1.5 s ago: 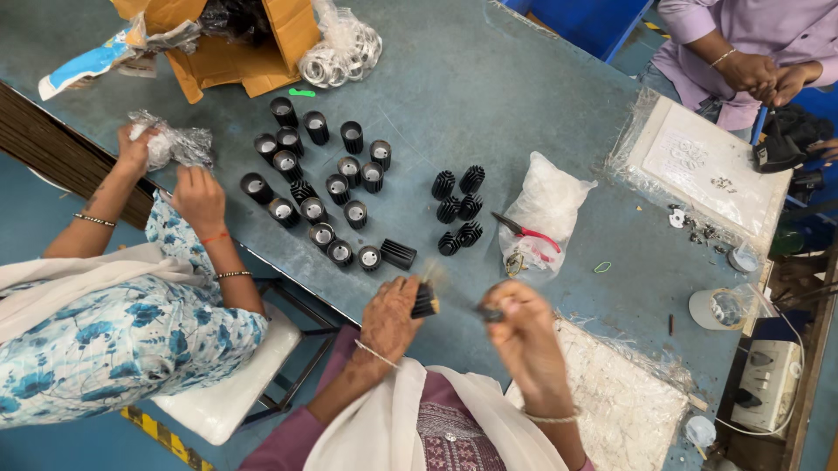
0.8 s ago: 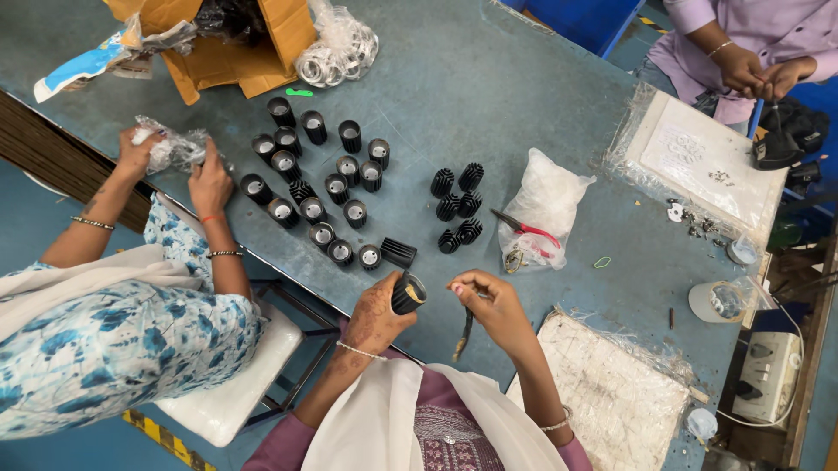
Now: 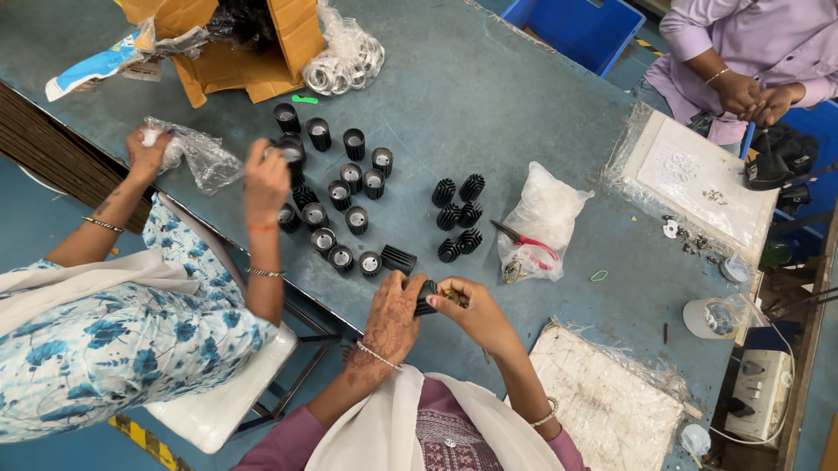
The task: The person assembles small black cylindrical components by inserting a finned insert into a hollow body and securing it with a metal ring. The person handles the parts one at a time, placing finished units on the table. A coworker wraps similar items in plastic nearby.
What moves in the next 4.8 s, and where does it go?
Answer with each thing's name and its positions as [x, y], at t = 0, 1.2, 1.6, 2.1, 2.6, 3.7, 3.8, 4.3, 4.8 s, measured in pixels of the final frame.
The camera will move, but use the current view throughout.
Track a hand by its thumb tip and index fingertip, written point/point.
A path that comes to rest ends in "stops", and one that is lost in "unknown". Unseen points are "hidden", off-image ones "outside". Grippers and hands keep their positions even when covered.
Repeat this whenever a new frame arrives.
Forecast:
black finned cylinder: [424, 297] [398, 233] [403, 219] [414, 223] stops
small dark strip with yellowish ends: [471, 323] [507, 295] [517, 312] [512, 326] [523, 286] [504, 252] [501, 249] [499, 247] hidden
left hand: [416, 313]/[423, 276] [419, 242]/[402, 222] [425, 220]/[410, 199] [428, 237]/[412, 205] [410, 254]/[411, 240] [508, 253]/[505, 251] [507, 253]/[503, 251] [497, 252]/[497, 247] [399, 262]/[401, 247]
right hand: [430, 298]/[437, 302] [527, 297]/[525, 269] [527, 301]/[526, 292] [504, 325]/[511, 321] [530, 296]/[525, 297] [501, 246]/[503, 246] [500, 239]/[501, 239] [500, 236]/[495, 238] [505, 261]/[497, 266]

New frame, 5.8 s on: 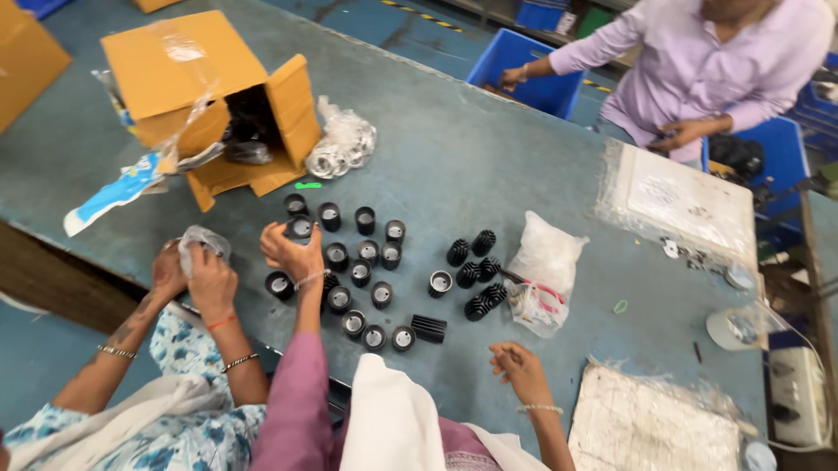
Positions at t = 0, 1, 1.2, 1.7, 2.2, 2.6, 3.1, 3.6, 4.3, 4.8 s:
black finned cylinder: [300, 230] [423, 384] [421, 383] [424, 369] [417, 361] [417, 363] [420, 371] [409, 367] [397, 373] [416, 372]
small dark strip with yellowish ends: hidden [453, 371] [453, 368] [449, 355] [446, 357] [446, 354] [449, 355] [435, 355] [416, 358] [438, 367]
left hand: [317, 218]/[281, 215] [434, 403]/[414, 355] [433, 404]/[413, 354] [421, 390]/[422, 339] [414, 373]/[412, 340] [403, 374]/[413, 340] [419, 390]/[420, 355] [396, 377]/[401, 346] [396, 387]/[399, 352] [413, 387]/[415, 359]
right hand: [499, 351]/[491, 349] [451, 367]/[442, 365] [453, 362]/[437, 356] [446, 361]/[447, 350] [446, 360]/[445, 351] [440, 360]/[435, 357] [449, 353]/[437, 349] [427, 364]/[422, 357] [419, 367]/[418, 350] [446, 362]/[434, 357]

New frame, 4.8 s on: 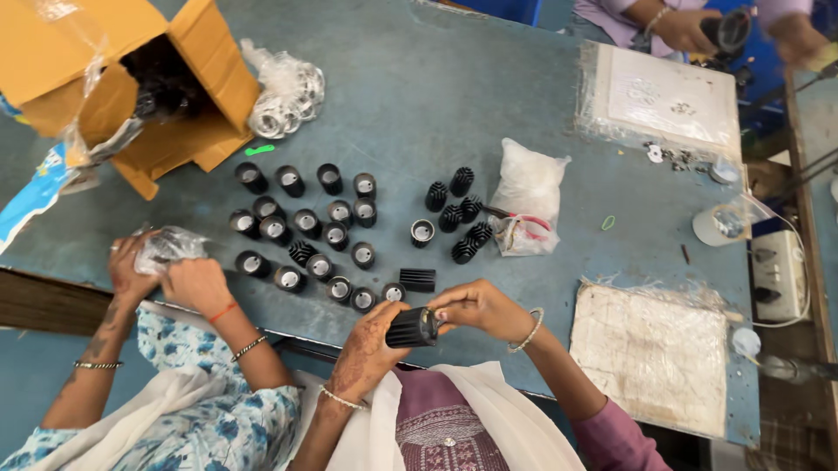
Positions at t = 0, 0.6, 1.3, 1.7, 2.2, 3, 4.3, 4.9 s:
black finned cylinder: [411, 328] [405, 320] [405, 316] [405, 315] [405, 317] [409, 318] [395, 307] [393, 309]
small dark strip with yellowish ends: [433, 318] [428, 312] [425, 310] [427, 308] [425, 309] [432, 305] [419, 308] [410, 308]
left hand: [412, 341]/[408, 314] [395, 336]/[395, 296] [403, 331]/[395, 295] [400, 325]/[392, 296] [402, 322]/[393, 301] [414, 328]/[402, 298] [405, 316]/[388, 294] [401, 323]/[387, 302]
right hand: [440, 312]/[427, 308] [426, 314]/[425, 309] [425, 310]/[418, 307] [431, 306]/[420, 301] [435, 301]/[418, 305] [434, 296]/[419, 293] [415, 329]/[403, 306] [410, 318]/[406, 307]

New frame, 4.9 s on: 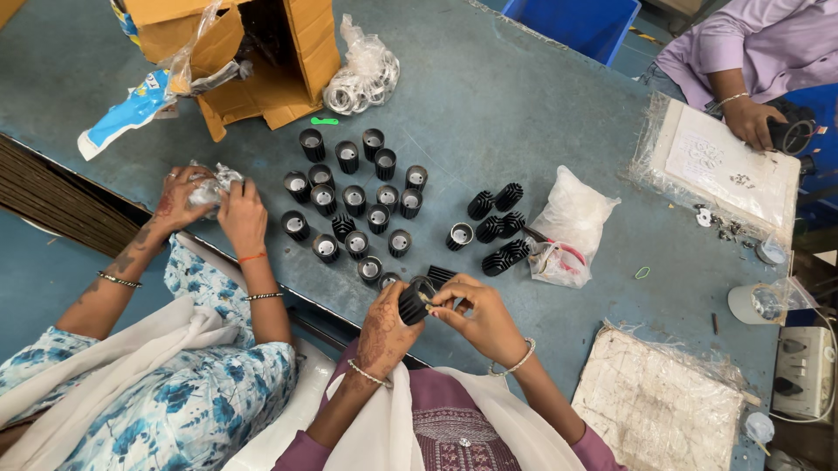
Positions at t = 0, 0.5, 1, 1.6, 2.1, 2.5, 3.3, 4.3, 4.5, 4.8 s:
black finned cylinder: [416, 301] [413, 296] [426, 310] [433, 319] [436, 328] [430, 319] [411, 297] [421, 303] [422, 302] [414, 298]
small dark strip with yellowish ends: [436, 304] [431, 299] [445, 286] [472, 297] [466, 300] [462, 301] [472, 303] [462, 308] [462, 311] [465, 316]
left hand: [421, 317]/[412, 293] [420, 314]/[403, 288] [420, 321]/[415, 295] [434, 334]/[433, 304] [441, 340]/[438, 310] [451, 335]/[438, 307] [435, 314]/[423, 300] [441, 323]/[428, 298] [442, 323]/[431, 298] [435, 314]/[428, 302]
right hand: [434, 313]/[432, 301] [430, 307]/[432, 297] [445, 293]/[444, 291] [458, 307]/[464, 297] [452, 307]/[447, 305] [466, 289]/[455, 286] [475, 296]/[457, 289] [443, 309]/[441, 297] [442, 307]/[443, 298] [443, 316]/[444, 310]

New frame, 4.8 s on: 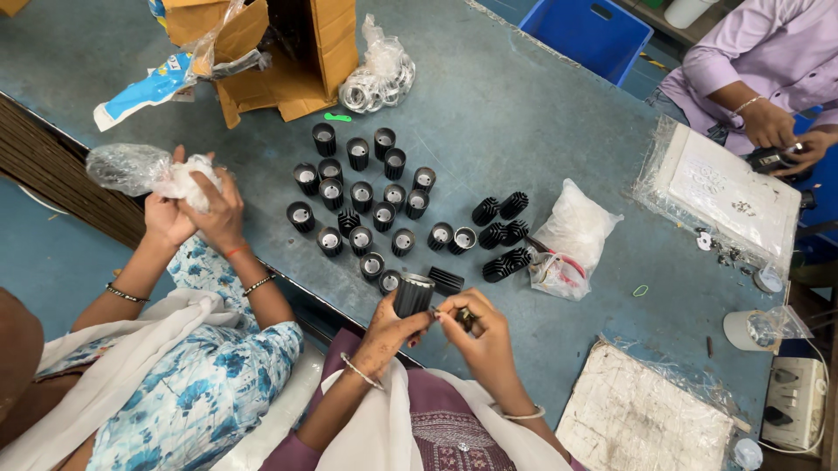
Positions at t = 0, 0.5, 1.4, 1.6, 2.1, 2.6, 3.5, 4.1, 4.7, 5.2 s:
black finned cylinder: [414, 297] [450, 310] [494, 319] [505, 326] [507, 327] [485, 309] [458, 294] [494, 291] stops
small dark strip with yellowish ends: [463, 318] [513, 324] [538, 332] [549, 343] [548, 345] [552, 350] [532, 283] hidden hidden hidden
small clear plastic bag of scraps: [557, 277] [557, 277] [557, 277] [557, 277] [557, 277] [557, 277] [536, 275] [529, 273] [540, 277] [540, 275]
left hand: [433, 315]/[427, 303] [456, 336]/[457, 307] [500, 345]/[496, 318] [510, 354]/[504, 322] [513, 352]/[505, 323] [495, 327]/[479, 308] [457, 298]/[452, 278] [527, 308]/[523, 284] [235, 161]/[207, 159] [494, 364]/[483, 353]
right hand: [441, 316]/[443, 310] [499, 326]/[503, 310] [520, 326]/[520, 316] [532, 335]/[534, 327] [532, 344]/[537, 339] [559, 337]/[556, 336] [535, 272]/[532, 260] [527, 274]/[532, 263] [532, 283]/[537, 268] [536, 278]/[547, 276]

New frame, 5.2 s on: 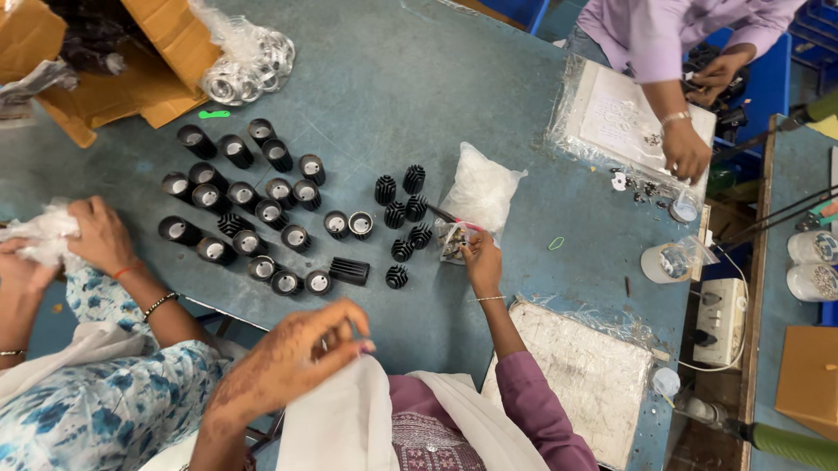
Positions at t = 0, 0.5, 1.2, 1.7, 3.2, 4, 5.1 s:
black finned cylinder: [209, 199] [209, 199] [209, 199] [209, 199] [209, 199] [209, 199] [274, 239]
small clear plastic bag of scraps: [460, 243] [460, 242] [466, 243] [467, 243] [476, 245] [479, 250] [460, 243]
left hand: [366, 356]/[359, 345] [328, 329]/[322, 325] [339, 326]/[334, 317] [344, 325]/[339, 314] [314, 291]/[305, 283] [246, 234]/[228, 230] [304, 249]/[268, 221]
right hand: [460, 246]/[471, 242] [470, 246]/[469, 239] [479, 249]/[479, 240] [483, 247]/[494, 250] [494, 242]/[496, 235] [494, 250]/[500, 243] [477, 249]/[463, 251]

